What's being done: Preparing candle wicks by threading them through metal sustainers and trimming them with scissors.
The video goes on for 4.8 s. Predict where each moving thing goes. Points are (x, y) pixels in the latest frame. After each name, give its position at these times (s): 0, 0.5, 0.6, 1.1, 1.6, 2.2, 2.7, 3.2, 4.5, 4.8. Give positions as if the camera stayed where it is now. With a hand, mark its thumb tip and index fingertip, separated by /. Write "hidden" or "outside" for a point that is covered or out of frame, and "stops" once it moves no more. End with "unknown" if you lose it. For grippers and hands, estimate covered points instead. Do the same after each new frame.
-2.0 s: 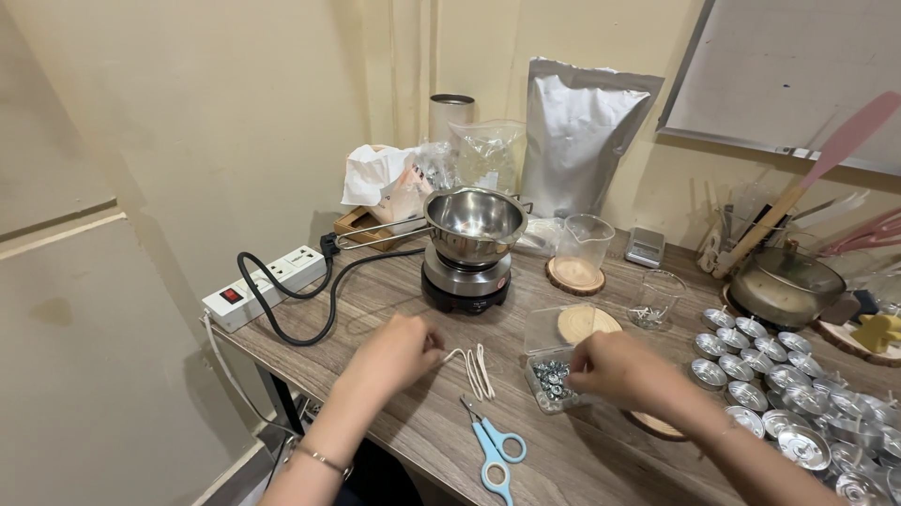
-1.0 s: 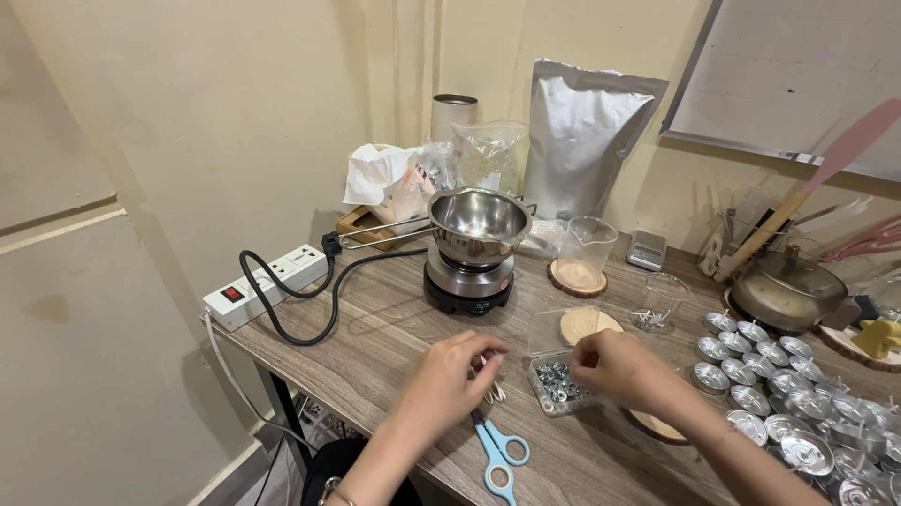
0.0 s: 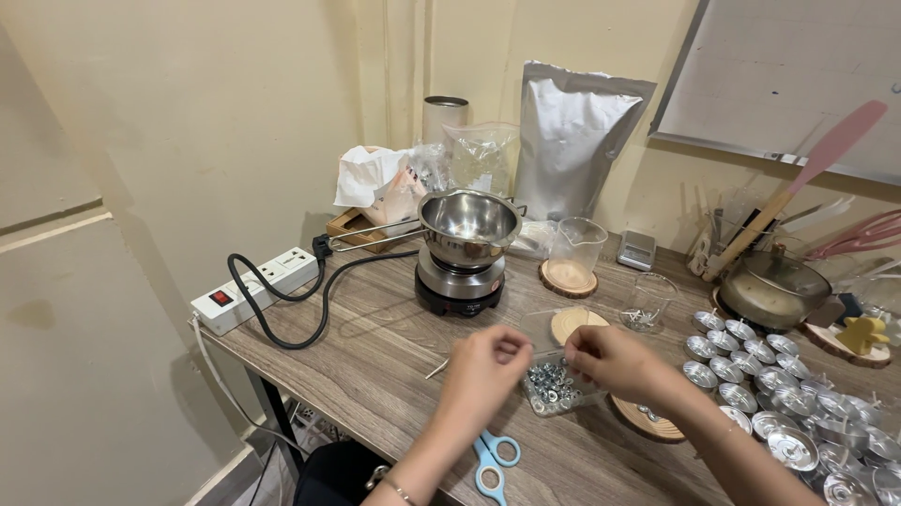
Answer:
folded white wick string: (438, 370) (438, 370) (418, 373) (432, 390) (411, 344) (428, 374) (431, 388) (438, 388) (431, 377) (430, 375)
small metal wick sustainer: (529, 347) (418, 339) (417, 340) (420, 339) (424, 339) (420, 341) stops
left hand: (532, 349)/(531, 345) (414, 342)/(419, 334) (406, 343)/(414, 334) (417, 345)/(419, 337) (418, 347)/(423, 333) (418, 352)/(418, 335) (420, 353)/(420, 336) (422, 360)/(426, 343) stops
right hand: (564, 354)/(568, 365) (481, 366)/(470, 349) (453, 373)/(438, 353) (438, 349)/(443, 340) (437, 350)/(444, 338) (432, 344)/(430, 330) (430, 342)/(430, 339) (430, 351)/(431, 356) (489, 454)/(494, 435) (516, 459)/(508, 439)

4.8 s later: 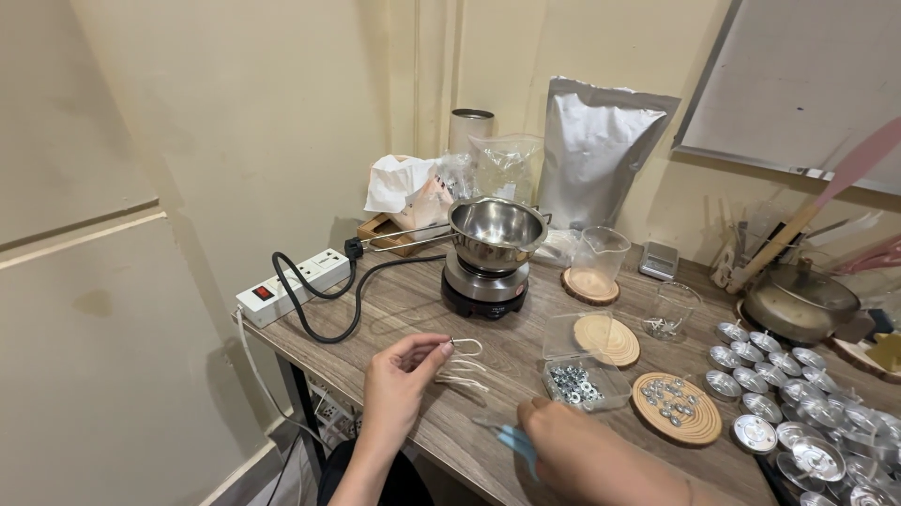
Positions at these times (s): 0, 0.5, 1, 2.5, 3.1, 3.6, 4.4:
light blue scissors: (515, 441) (492, 406) (466, 382) (472, 391) (459, 396) (462, 398) (524, 449)
folded white wick string: (463, 367) (453, 362) stops
left hand: (449, 351)/(449, 341) (440, 345)/(442, 338) (432, 341)/(438, 334) (443, 345)/(445, 338) (665, 392)/(666, 394) (661, 408)/(674, 402) (581, 385)/(583, 370)
right hand: (540, 454)/(533, 435) (512, 434)/(493, 401) (471, 382)/(456, 398) (473, 392)/(450, 387) (460, 426)/(465, 383) (458, 431)/(463, 387) (536, 470)/(521, 434)

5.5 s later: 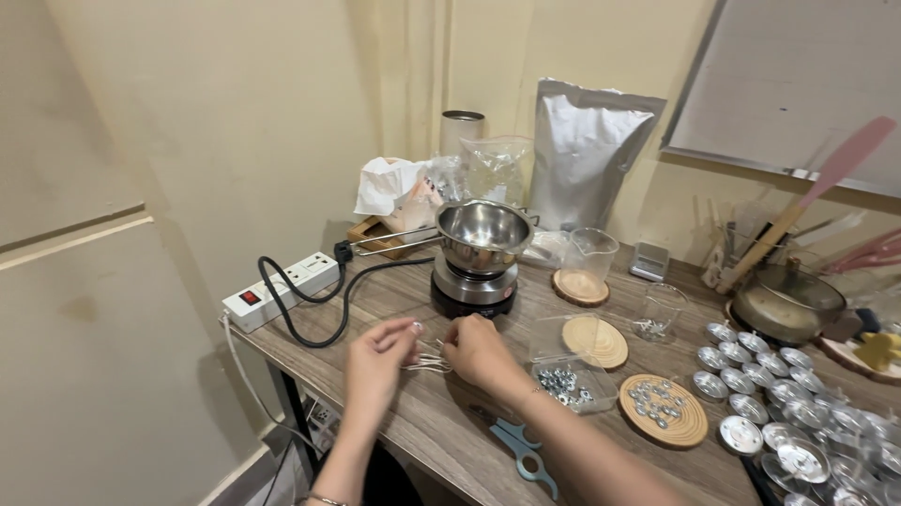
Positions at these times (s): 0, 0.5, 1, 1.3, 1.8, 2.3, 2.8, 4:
folded white wick string: (429, 360) (431, 368) (431, 365) (432, 365) (427, 361) (429, 366) (425, 366) (444, 374)
left hand: (412, 329)/(415, 320) (422, 336)/(424, 330) (423, 335)/(429, 328) (421, 335)/(428, 326) (419, 334)/(424, 324) (418, 331)/(423, 319) (421, 330)/(424, 319) (430, 341)/(433, 329)
right hand: (447, 343)/(451, 342) (447, 350)/(453, 348) (434, 335)/(439, 333) (435, 333)/(439, 331) (434, 330)/(433, 314) (430, 326)/(430, 320) (430, 322)/(431, 327) (438, 333)/(431, 337)

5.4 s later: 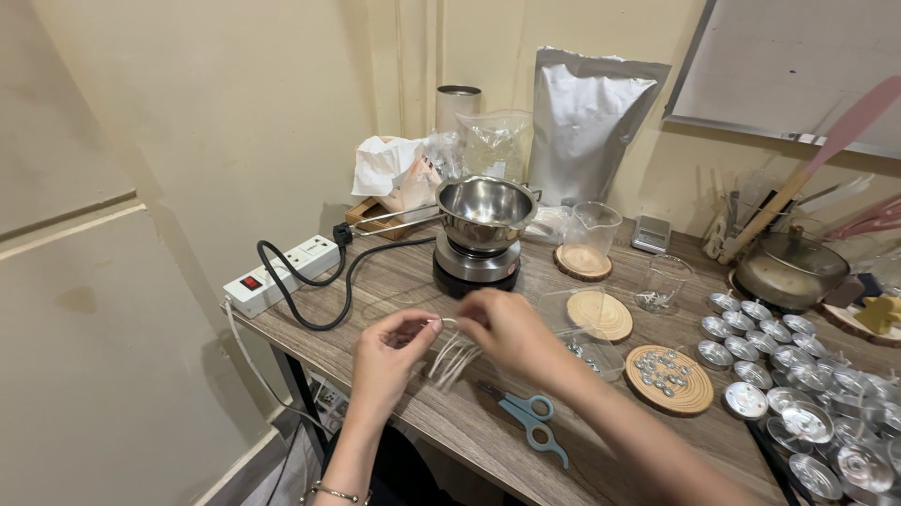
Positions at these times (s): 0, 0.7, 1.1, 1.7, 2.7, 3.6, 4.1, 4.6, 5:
light blue scissors: (531, 420) (521, 415) (486, 373) (453, 364) (454, 355) (463, 427) (467, 379) (483, 355) (532, 303)
folded white wick string: (453, 357) (443, 348) (441, 346) (438, 348) (433, 349) (443, 362) (450, 372) stops
small metal wick sustainer: (439, 319) (433, 316) (429, 316) (431, 315) (437, 314) (531, 318) hidden hidden hidden
left hand: (437, 326)/(437, 319) (433, 323)/(433, 317) (430, 322)/(432, 315) (428, 320)/(430, 314) (434, 322)/(435, 315) (527, 326)/(521, 308) (652, 388)/(652, 377) (661, 361)/(668, 341) (431, 349)/(435, 340)
right hand: (462, 327)/(467, 319) (541, 434)/(523, 402) (491, 390)/(488, 356) (464, 365)/(449, 362) (464, 360)/(437, 358) (456, 404)/(463, 371) (454, 417)/(463, 371) (462, 409)/(469, 357) (525, 318)/(529, 289)

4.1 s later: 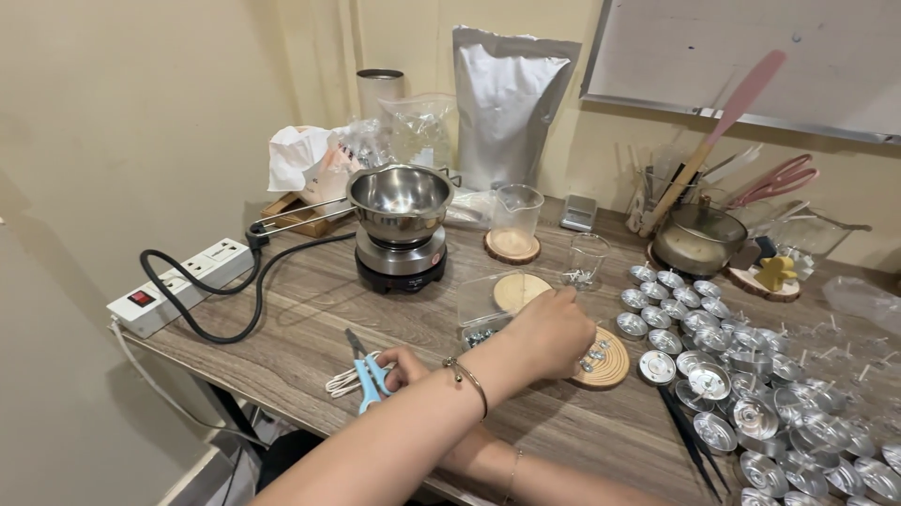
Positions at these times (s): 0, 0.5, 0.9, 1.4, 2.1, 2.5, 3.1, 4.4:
light blue scissors: (367, 378) (375, 352) (410, 292) (406, 339) (407, 393) stops
folded white wick string: (346, 381) (346, 381) (346, 381) (383, 363) (437, 335) (462, 311) (516, 273) (464, 318)
left hand: (568, 358)/(567, 347) (565, 332)/(572, 312) (340, 350)/(347, 340) (384, 374)/(382, 369) (420, 317)/(427, 311) (469, 286)/(470, 285) (489, 320)/(490, 316) (432, 299)/(434, 292)
right hand: (368, 417)/(378, 368) (374, 408)/(381, 353) (433, 306)/(438, 275) (431, 349)/(428, 323) (446, 286)/(432, 294) (473, 296)/(474, 298) (521, 266)/(534, 266) (460, 287)/(462, 285)

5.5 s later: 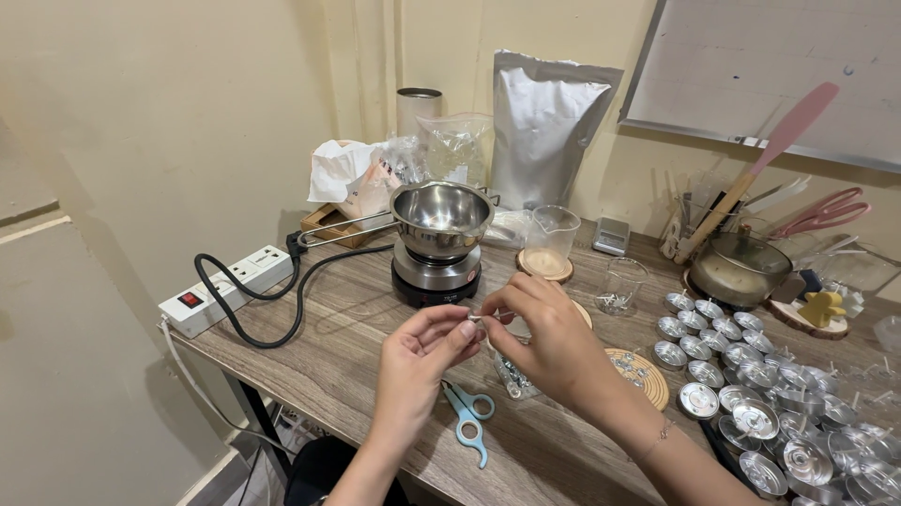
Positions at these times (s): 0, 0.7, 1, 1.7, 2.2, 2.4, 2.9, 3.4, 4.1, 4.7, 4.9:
light blue scissors: (467, 416) (467, 416) (467, 416) (467, 416) (467, 416) (467, 416) (468, 401) (441, 369) (439, 368) (439, 378) (435, 395)
folded white wick string: (507, 367) (509, 370) (507, 382) (497, 395) (492, 403) (444, 411) (428, 383) (429, 359) (428, 364) (430, 375) (424, 369)
small metal wick sustainer: (472, 319) (471, 320) (469, 323) (465, 333) (458, 341) (433, 350) (400, 326) (406, 311) (416, 323) (417, 333) (397, 321)
left hand: (464, 326)/(469, 311) (461, 330)/(466, 316) (467, 332)/(469, 317) (462, 344)/(463, 330) (447, 352)/(452, 340) (423, 361)/(429, 350) (394, 338)/(398, 331) (401, 324)/(402, 314) (410, 333)/(413, 321) (413, 337)/(416, 329) (396, 327)/(400, 318)
right hand: (487, 327)/(491, 315) (483, 325)/(487, 319) (479, 325)/(478, 320) (474, 336)/(475, 336) (473, 340)/(463, 347) (477, 393)/(480, 392) (485, 424)/(498, 412) (455, 365)/(427, 385) (452, 363)/(421, 381) (443, 384)/(425, 391) (432, 398)/(422, 392)

